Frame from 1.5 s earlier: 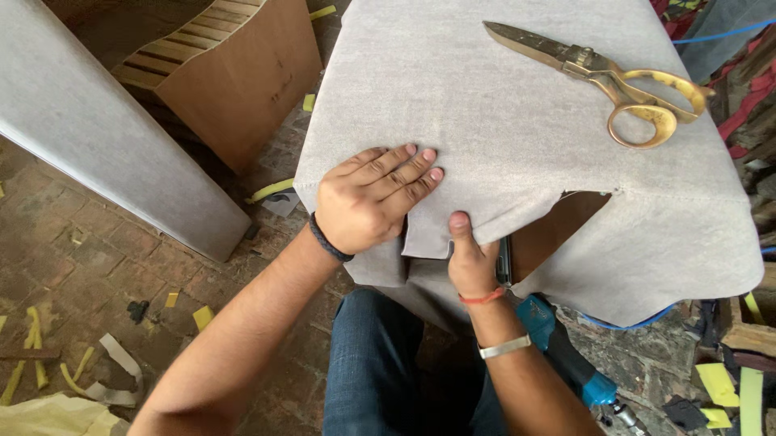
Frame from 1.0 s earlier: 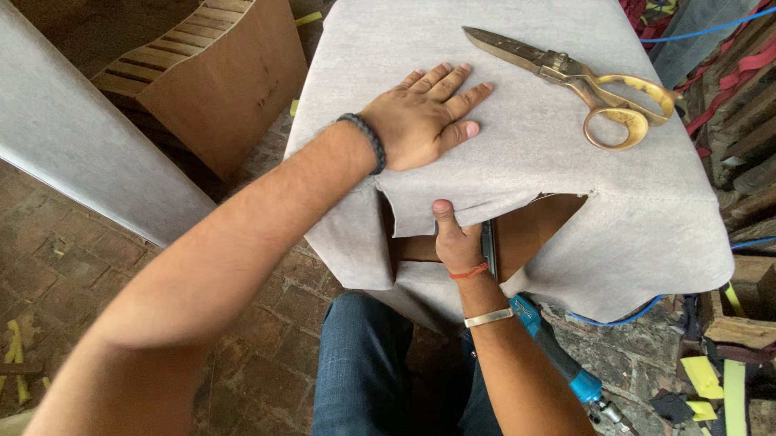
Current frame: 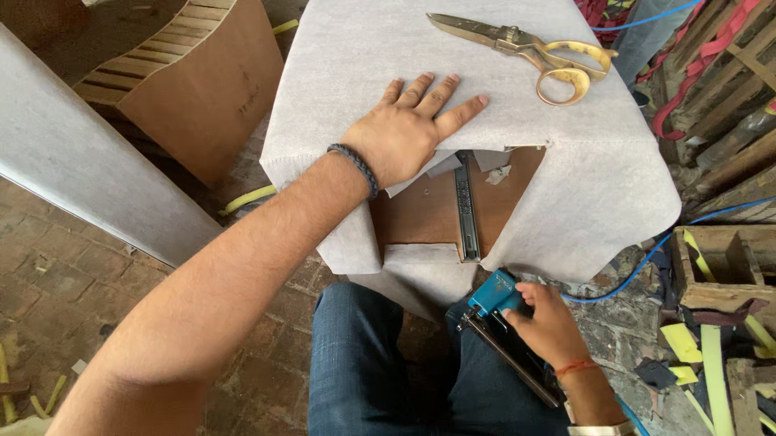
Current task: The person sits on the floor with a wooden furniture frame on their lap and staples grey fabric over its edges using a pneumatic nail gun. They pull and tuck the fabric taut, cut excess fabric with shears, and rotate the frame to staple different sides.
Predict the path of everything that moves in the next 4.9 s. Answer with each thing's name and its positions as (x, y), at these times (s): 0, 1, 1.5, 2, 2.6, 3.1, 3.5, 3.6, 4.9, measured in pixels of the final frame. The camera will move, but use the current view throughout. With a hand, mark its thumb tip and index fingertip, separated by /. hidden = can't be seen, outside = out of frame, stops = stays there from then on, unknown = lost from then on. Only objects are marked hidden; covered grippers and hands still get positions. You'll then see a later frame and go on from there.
blue pneumatic staple gun: (512, 325) (469, 240) (439, 229) (419, 233) (396, 217) (483, 284) (495, 328) (495, 328) (508, 316)
left hand: (427, 133)/(482, 95) (433, 136)/(493, 106) (427, 148)/(490, 116) (372, 140)/(409, 87) (365, 153)/(413, 90) (359, 107)/(370, 93) (346, 88)/(363, 84) (347, 88)/(366, 84) (344, 182)/(356, 165)
right hand: (505, 310)/(519, 285) (476, 230)/(465, 219) (444, 207)/(448, 229) (428, 222)/(433, 246) (398, 191)/(407, 212) (484, 310)/(481, 278) (493, 368)/(481, 322) (492, 362)/(484, 323) (353, 195)/(371, 165)

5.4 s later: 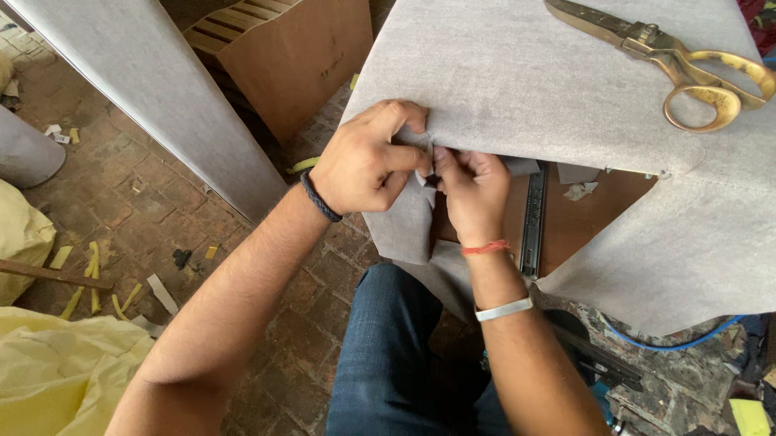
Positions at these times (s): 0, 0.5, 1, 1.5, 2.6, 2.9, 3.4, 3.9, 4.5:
blue pneumatic staple gun: (588, 369) (544, 359) (491, 261) (458, 227) (554, 359) (582, 360) stops
left hand: (401, 171)/(422, 171) (454, 138)/(440, 126) (441, 146)/(465, 99) (427, 143)/(466, 99) (435, 157)/(446, 148) (432, 155)/(443, 145) (425, 155)/(435, 137) (425, 159)/(438, 146) (435, 144)/(426, 99)
right hand: (436, 158)/(435, 156) (523, 394)/(540, 346) (501, 251)/(478, 238) (467, 208)/(459, 207) (529, 386)/(531, 342) (494, 337)/(501, 319) (439, 162)/(466, 155) (434, 175)/(441, 157) (462, 209)/(457, 207)

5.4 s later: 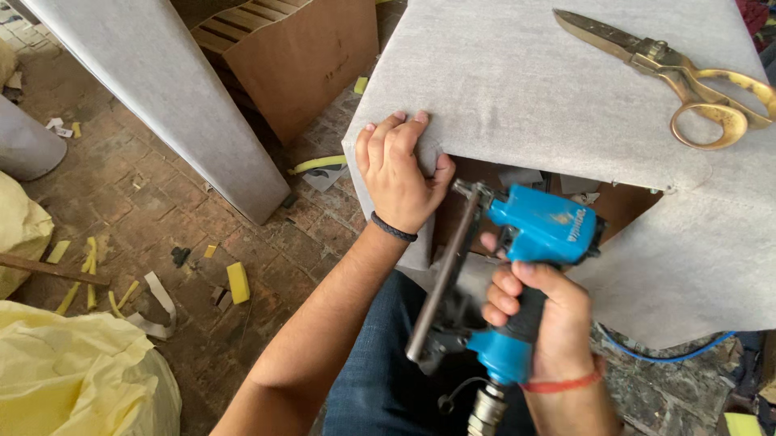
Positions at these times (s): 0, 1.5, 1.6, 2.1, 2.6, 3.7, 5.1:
blue pneumatic staple gun: (509, 276) (502, 237) (503, 232) (486, 221) (482, 222) (471, 221) (469, 230)
left hand: (442, 152)/(419, 115) (425, 171)/(423, 136) (423, 174)/(424, 138) (423, 178)/(426, 145) (424, 215)/(422, 166) (436, 202)/(430, 191) (401, 86)/(431, 75)
right hand: (523, 266)/(490, 244) (516, 207)/(478, 209) (514, 197)/(474, 207) (505, 172)/(467, 194) (486, 158)/(465, 195) (443, 204)/(442, 183) (449, 219)/(457, 212)

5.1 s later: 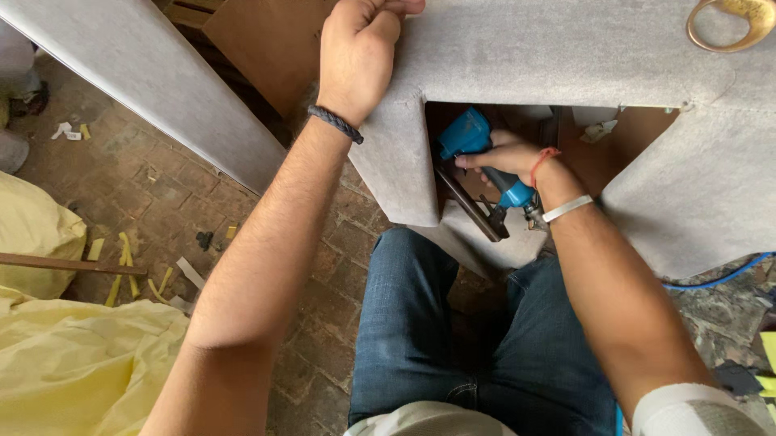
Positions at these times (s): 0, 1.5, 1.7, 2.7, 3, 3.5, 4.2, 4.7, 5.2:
blue pneumatic staple gun: (480, 173) (544, 248) (554, 251) (559, 244) (547, 240) (555, 274) (583, 325) (649, 367) (634, 353)
right hand: (458, 165)/(466, 157) (526, 231)/(528, 239) (531, 236)/(537, 247) (539, 232)/(546, 240) (529, 230)/(536, 240) (545, 253)/(545, 253) (596, 309)/(565, 295) (685, 352)/(660, 351) (660, 349)/(634, 348)

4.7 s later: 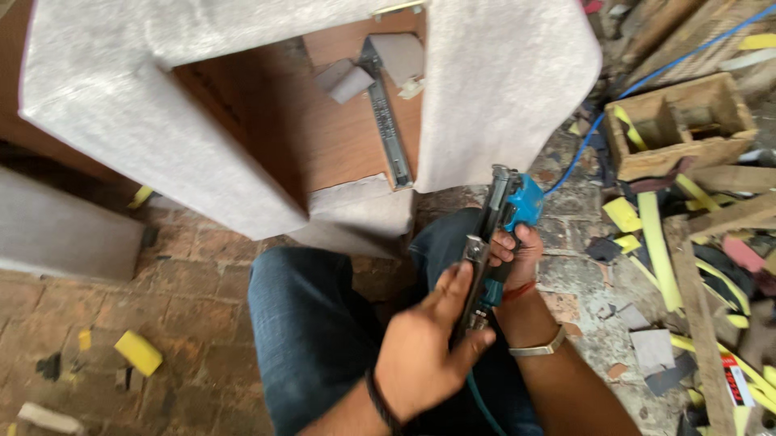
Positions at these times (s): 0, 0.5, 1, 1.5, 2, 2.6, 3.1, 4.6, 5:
blue pneumatic staple gun: (497, 248) (487, 245) (474, 249) (462, 236) (479, 240) (468, 254) (493, 138) (440, 100) (444, 103)
left hand: (485, 335)/(459, 264) (467, 256)/(484, 264) (443, 255)/(469, 271) (419, 233)/(448, 244) (361, 233)/(375, 235) (373, 214)/(377, 203) outside outside outside
right hand: (522, 226)/(507, 235) (507, 233)/(491, 243) (490, 226)/(464, 229) (492, 205)/(446, 209) (458, 262)/(462, 214) (458, 283)/(461, 226) (457, 155)/(465, 151) (405, 120)/(425, 117) (408, 127)/(430, 118)

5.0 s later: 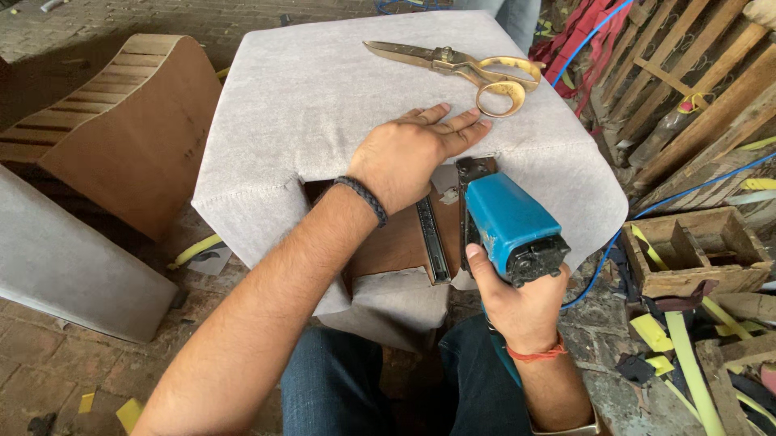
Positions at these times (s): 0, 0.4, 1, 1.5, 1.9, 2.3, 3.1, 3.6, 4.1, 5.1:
blue pneumatic staple gun: (507, 242) (521, 265) (520, 238) (520, 240) (514, 302) (508, 346) (542, 376) stops
large brass-handled shears: (456, 63) (456, 63) (456, 63) (456, 63) (456, 63) (456, 63) (456, 63) (495, 82) (506, 278) (490, 271)
left hand: (427, 151)/(484, 121) (437, 141)/(462, 102) (441, 144)/(470, 110) (440, 145)/(469, 110) (438, 143)/(468, 110) (435, 143)/(467, 112) (496, 156)/(495, 152) (491, 146)/(483, 148) (479, 135)/(476, 136) (476, 137)/(477, 137)
right hand: (470, 252)/(489, 247) (494, 283)/(511, 281) (480, 250)/(501, 243) (480, 253)/(500, 249) (492, 316)/(507, 300) (492, 371)/(501, 316) (538, 219)/(539, 195) (513, 117)/(536, 107) (484, 329)/(489, 339) (493, 317)/(486, 336)

